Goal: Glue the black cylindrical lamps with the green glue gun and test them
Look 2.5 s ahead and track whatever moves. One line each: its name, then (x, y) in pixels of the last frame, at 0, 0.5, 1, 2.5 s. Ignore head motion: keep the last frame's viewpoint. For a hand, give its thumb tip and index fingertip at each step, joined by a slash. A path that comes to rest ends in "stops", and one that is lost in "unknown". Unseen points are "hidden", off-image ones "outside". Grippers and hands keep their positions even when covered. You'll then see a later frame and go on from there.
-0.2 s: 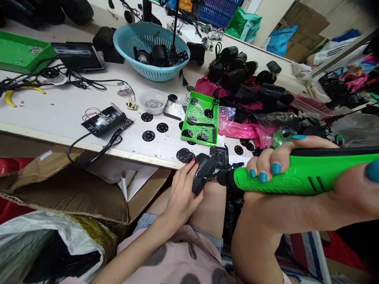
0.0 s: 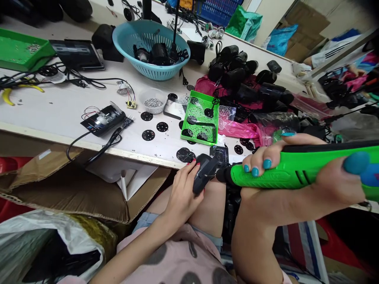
green glue gun tool: (311, 167) (308, 163) (298, 165) (326, 62)
closed black cylindrical lamp: (204, 172) (204, 174) (204, 175) (216, 190)
left hand: (198, 186)/(201, 166) (198, 188)/(202, 168) (199, 186)/(205, 167) (213, 202)/(204, 175)
right hand: (339, 147)/(288, 141) (293, 142)/(267, 140) (254, 157)/(230, 156) (241, 177)/(229, 168)

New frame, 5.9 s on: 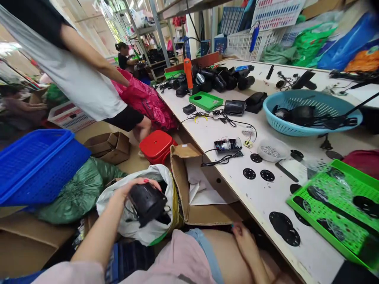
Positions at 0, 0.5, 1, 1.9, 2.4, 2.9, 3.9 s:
open black lamp with exposed wiring and cord: (228, 146) (228, 146) (228, 146) (230, 147) (230, 149) (225, 166) outside

